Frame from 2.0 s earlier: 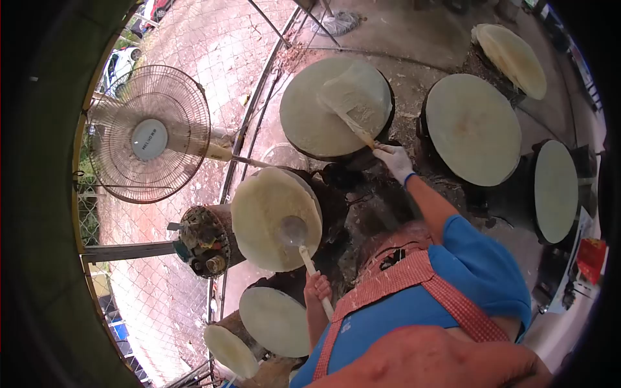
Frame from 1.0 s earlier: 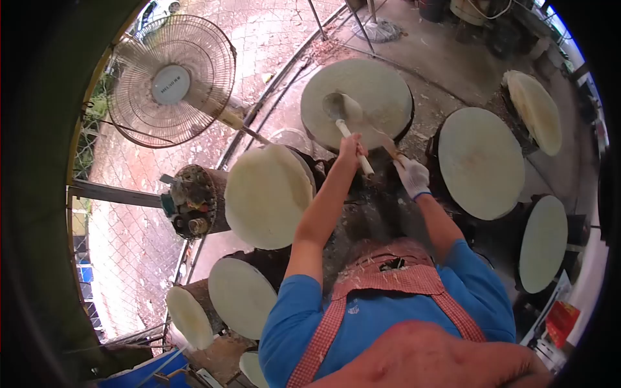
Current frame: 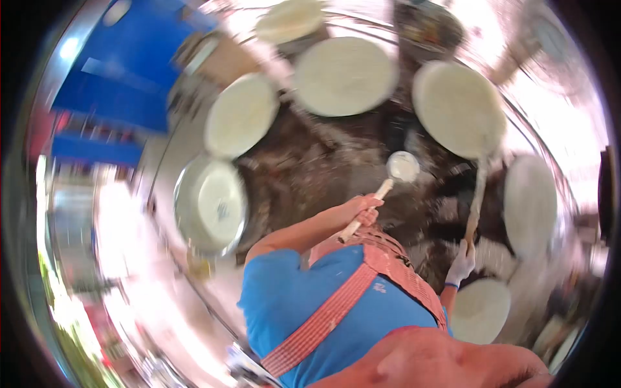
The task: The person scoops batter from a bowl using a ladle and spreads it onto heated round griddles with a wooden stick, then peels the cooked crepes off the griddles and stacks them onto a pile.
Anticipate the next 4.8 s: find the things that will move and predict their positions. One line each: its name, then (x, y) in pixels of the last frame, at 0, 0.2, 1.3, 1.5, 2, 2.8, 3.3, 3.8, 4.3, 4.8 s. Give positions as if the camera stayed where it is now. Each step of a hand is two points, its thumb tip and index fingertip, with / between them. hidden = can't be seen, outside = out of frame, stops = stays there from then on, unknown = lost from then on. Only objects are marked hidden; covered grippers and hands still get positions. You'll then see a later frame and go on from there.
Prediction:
ladle with pale handle: (384, 189) (316, 202) (241, 227) (237, 221) (237, 175) (248, 152) (338, 198) (388, 256) (388, 234) (399, 241)
long wooden spreading stick: (476, 204) (392, 148) (231, 165) (221, 141) outside (296, 35) (449, 243) (475, 288) (455, 280) (509, 363)
thin round crepe: (241, 114) (241, 114) (241, 114) (241, 114) (246, 29) (286, 17) (294, 19) stops
thin round crepe: (480, 310) (480, 310) (480, 310) (480, 310) (480, 310) (480, 310) (480, 310) (480, 310) (480, 310) (491, 350)
left hand: (383, 203)/(382, 198) (319, 214)/(316, 213) (242, 236)/(244, 241) (238, 232)/(241, 231) (238, 193)/(240, 193) (240, 174)/(246, 167) (312, 200)/(323, 204) (367, 252)/(376, 261) (371, 233)/(377, 236) (383, 241)/(389, 241)
right hand: (465, 239)/(469, 237) (412, 188)/(416, 181) (256, 143)/(252, 136) (236, 120)/(239, 116) outside (306, 51)/(314, 55) (413, 284)/(414, 291) (443, 332)/(442, 334) (436, 320)/(447, 322) (487, 377)/(487, 377)

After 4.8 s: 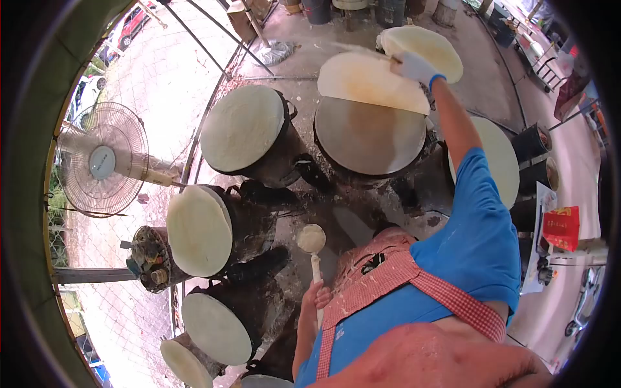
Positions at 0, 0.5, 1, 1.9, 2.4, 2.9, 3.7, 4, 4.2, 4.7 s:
ladle with pale handle: (315, 266) (338, 224) (332, 232) (282, 312) (280, 298) (308, 225) (326, 257) (341, 304) (369, 361) (395, 386)
long wooden spreading stick: (366, 52) (459, 8) (371, 42) (196, 183) hidden hidden (384, 35) (293, 105) (266, 295) outside
thin round crepe: (372, 82) (411, 31) (421, 54) (421, 54) (421, 54) hidden hidden hidden hidden hidden
thin round crepe: (199, 231) (199, 231) (199, 231) (199, 231) (193, 220) (430, 27) (419, 49) hidden hidden hidden
left hand: (319, 281)/(319, 274) (340, 249)/(347, 237) (335, 249)/(339, 239) (293, 319)/(291, 312) (290, 308)/(290, 301) (307, 242)/(315, 231) (336, 270)/(335, 262) (355, 304)/(350, 298) (379, 357)/(377, 355) (390, 385)/(392, 383)
right hand: (394, 66)/(395, 64) (453, 17)/(455, 25) (459, 83)/(462, 90) (214, 219)/(223, 213) (202, 198)/(203, 197) outside (410, 52)/(413, 52) (327, 110)/(324, 102) (300, 264)/(296, 262) outside

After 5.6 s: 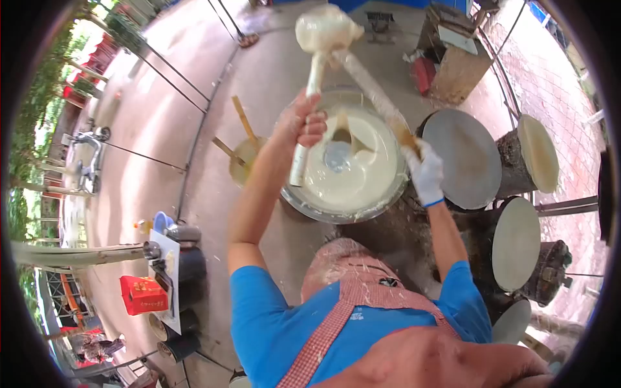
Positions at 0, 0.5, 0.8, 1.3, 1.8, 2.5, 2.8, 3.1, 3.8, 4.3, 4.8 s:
ladle with pale handle: (314, 80) (323, 173) (444, 207) (512, 334) (521, 337) (501, 297) (502, 297) (503, 302) (474, 303) (464, 301) (457, 299)
long wooden spreading stick: (378, 99) (383, 196) (454, 247) (464, 383) (493, 378) (503, 349) (506, 358) (506, 363) (516, 349) (520, 331) (509, 335)
left hand: (316, 94)/(317, 96) (324, 167)/(318, 174) (420, 222)/(420, 227) (504, 338)/(507, 333) (510, 332)/(522, 333) (490, 302)/(502, 296) (490, 298)/(503, 292) (490, 308)/(502, 298) (460, 317)/(466, 305) (450, 319)/(454, 304) (443, 316)/(448, 300)
right hand: (407, 151)/(417, 140) (409, 241)/(410, 235) (443, 300)/(444, 292) outside (471, 384)/(473, 383) (488, 352)/(487, 351) (488, 363)/(487, 360) (489, 368)/(489, 364) (497, 364)/(496, 361) (504, 358)/(503, 354) (497, 362)/(496, 358)

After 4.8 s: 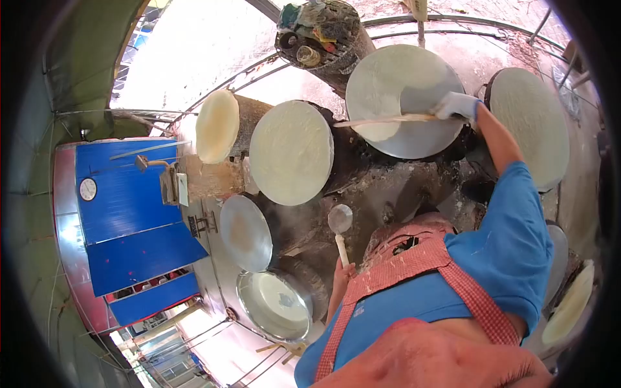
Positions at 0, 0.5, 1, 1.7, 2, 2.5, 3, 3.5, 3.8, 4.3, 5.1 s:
ladle with pale handle: (341, 244) (327, 253) (304, 272) (330, 252) (344, 244) (344, 240) (329, 241) (337, 197) (375, 170) (335, 233) (279, 320)
long wooden spreading stick: (388, 120) (386, 172) (406, 176) (397, 165) (432, 146) (444, 100) (426, 136) (461, 131) (453, 161) (368, 176) (269, 296)
left hand: (353, 264)/(344, 252) (329, 272)/(328, 260) (305, 300)/(311, 279) (328, 275)/(332, 260) (338, 263)/(343, 261) (345, 260)/(344, 268) (324, 256)/(325, 259) (337, 209)/(334, 219) (381, 160)/(376, 160) (335, 237)/(337, 239) (284, 320)/(283, 319)
right hand: (440, 116)/(436, 116) (405, 211)/(410, 203) (415, 206)/(421, 200) (421, 202)/(423, 195) (441, 178)/(444, 172) (450, 137)/(449, 130) (439, 172)/(441, 164) (463, 157)/(468, 153) (460, 186)/(463, 176) (413, 231)/(416, 220) (277, 289)/(276, 280)

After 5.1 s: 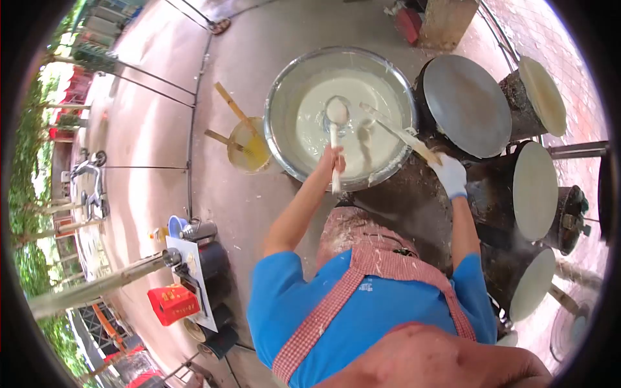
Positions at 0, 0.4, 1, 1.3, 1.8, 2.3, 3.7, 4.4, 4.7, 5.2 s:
ladle with pale handle: (335, 139) (330, 123) (325, 123) (337, 113) outside (296, 114) outside outside (452, 363) (453, 364)
long wooden spreading stick: (400, 134) (370, 121) (361, 121) (364, 122) outside (375, 148) outside outside outside outside
left hand: (341, 150)/(338, 146) (335, 126)/(328, 122) (331, 128)/(321, 123) (343, 116)/(340, 118) (241, 15)/(246, 3) (288, 124)/(298, 120) outside outside (452, 353)/(455, 359) (453, 353)/(457, 363)
right hand: (431, 163)/(439, 160) (391, 140)/(402, 143) (383, 139)/(395, 143) (381, 146)/(394, 149) (449, 66)/(460, 59) (399, 198)/(408, 194) outside outside (382, 387)/(381, 385) outside

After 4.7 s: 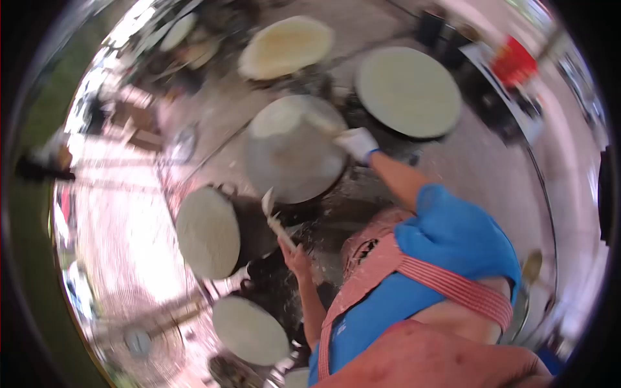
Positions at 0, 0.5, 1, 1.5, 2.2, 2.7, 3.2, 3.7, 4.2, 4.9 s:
ladle with pale handle: (278, 228) (281, 233) (290, 256) (314, 266) (326, 280) (337, 283) (326, 297) (326, 317) (324, 311) (332, 278)
long wooden spreading stick: (323, 126) (282, 149) (293, 104) (279, 142) (282, 130) (266, 152) (358, 140) (347, 170) (326, 191) (331, 144)
left hand: (299, 244)/(281, 234) (301, 247)/(278, 238) (316, 262)/(295, 261) (338, 270)/(324, 270) (346, 279)/(339, 281) (353, 286)/(356, 291) (335, 307)/(341, 315) (346, 336)/(337, 315) (347, 324)/(335, 307) (344, 293)/(340, 279)
right hand: (339, 144)/(339, 144) (322, 152)/(319, 150) (324, 112)/(323, 115) (313, 125)/(312, 129) (307, 120)/(302, 123) (299, 125)/(294, 128) (414, 156)/(410, 153) (383, 196)/(382, 189) (354, 196)/(351, 191) (355, 156)/(352, 150)

